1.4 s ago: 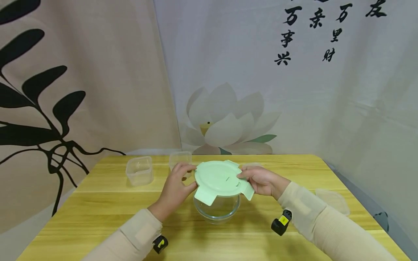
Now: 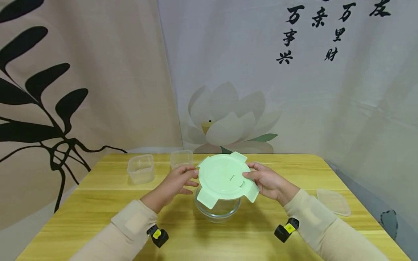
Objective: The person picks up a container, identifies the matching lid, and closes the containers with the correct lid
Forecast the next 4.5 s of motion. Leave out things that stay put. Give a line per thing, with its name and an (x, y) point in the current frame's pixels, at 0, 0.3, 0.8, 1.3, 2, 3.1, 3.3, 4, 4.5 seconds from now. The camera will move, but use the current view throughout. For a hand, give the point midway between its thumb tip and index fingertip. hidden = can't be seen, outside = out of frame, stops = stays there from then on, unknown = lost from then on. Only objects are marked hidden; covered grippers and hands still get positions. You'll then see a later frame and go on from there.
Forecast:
round mint-green lid with locking tabs: (225, 176) (222, 176) (220, 181) (219, 183) (220, 184) (221, 191) (220, 192) stops
left hand: (193, 170) (196, 174) (195, 179) (194, 182) (196, 183) (195, 189) (194, 191) stops
right hand: (238, 169) (236, 170) (233, 174) (232, 175) (233, 178) (233, 185) stops

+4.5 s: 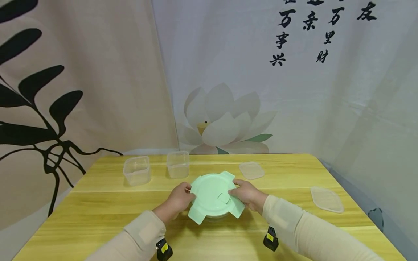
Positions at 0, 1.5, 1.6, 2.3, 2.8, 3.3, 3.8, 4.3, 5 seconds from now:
left hand: (190, 193) (190, 195) (190, 196) (189, 196) (189, 195) (186, 183) (189, 184) (189, 186) (190, 187)

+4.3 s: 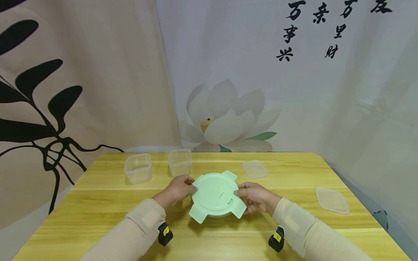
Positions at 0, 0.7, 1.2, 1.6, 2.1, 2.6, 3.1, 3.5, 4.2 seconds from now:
left hand: (192, 186) (193, 187) (194, 189) (193, 188) (194, 187) (195, 195) (200, 186) (199, 187) (195, 190)
right hand: (230, 191) (230, 190) (230, 190) (230, 189) (229, 187) (228, 183) (228, 183) (234, 179) (239, 200)

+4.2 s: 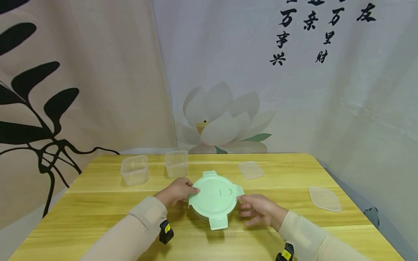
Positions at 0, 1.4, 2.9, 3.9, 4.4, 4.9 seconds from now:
right hand: (235, 199) (229, 192) (228, 193) (228, 192) (225, 190) (225, 189)

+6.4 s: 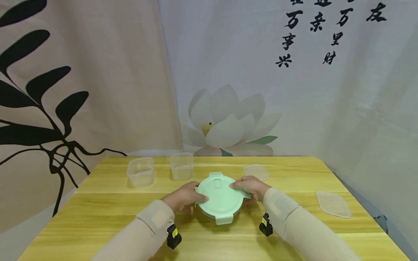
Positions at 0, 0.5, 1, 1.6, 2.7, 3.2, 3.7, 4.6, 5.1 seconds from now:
left hand: (201, 191) (201, 191) (201, 191) (201, 192) (204, 198) (201, 187) (200, 191) (199, 196) (197, 199)
right hand: (228, 187) (227, 186) (234, 181) (240, 197) (236, 197) (236, 197) (236, 195) (234, 190) (231, 191)

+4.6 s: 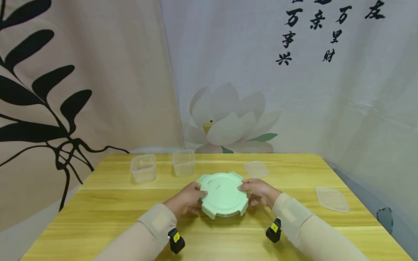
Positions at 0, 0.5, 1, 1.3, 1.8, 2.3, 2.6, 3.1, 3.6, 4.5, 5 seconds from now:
left hand: (201, 192) (199, 195) (201, 197) (199, 194) (194, 181) (198, 185) (200, 187) (202, 188) (201, 188) (203, 192) (204, 196)

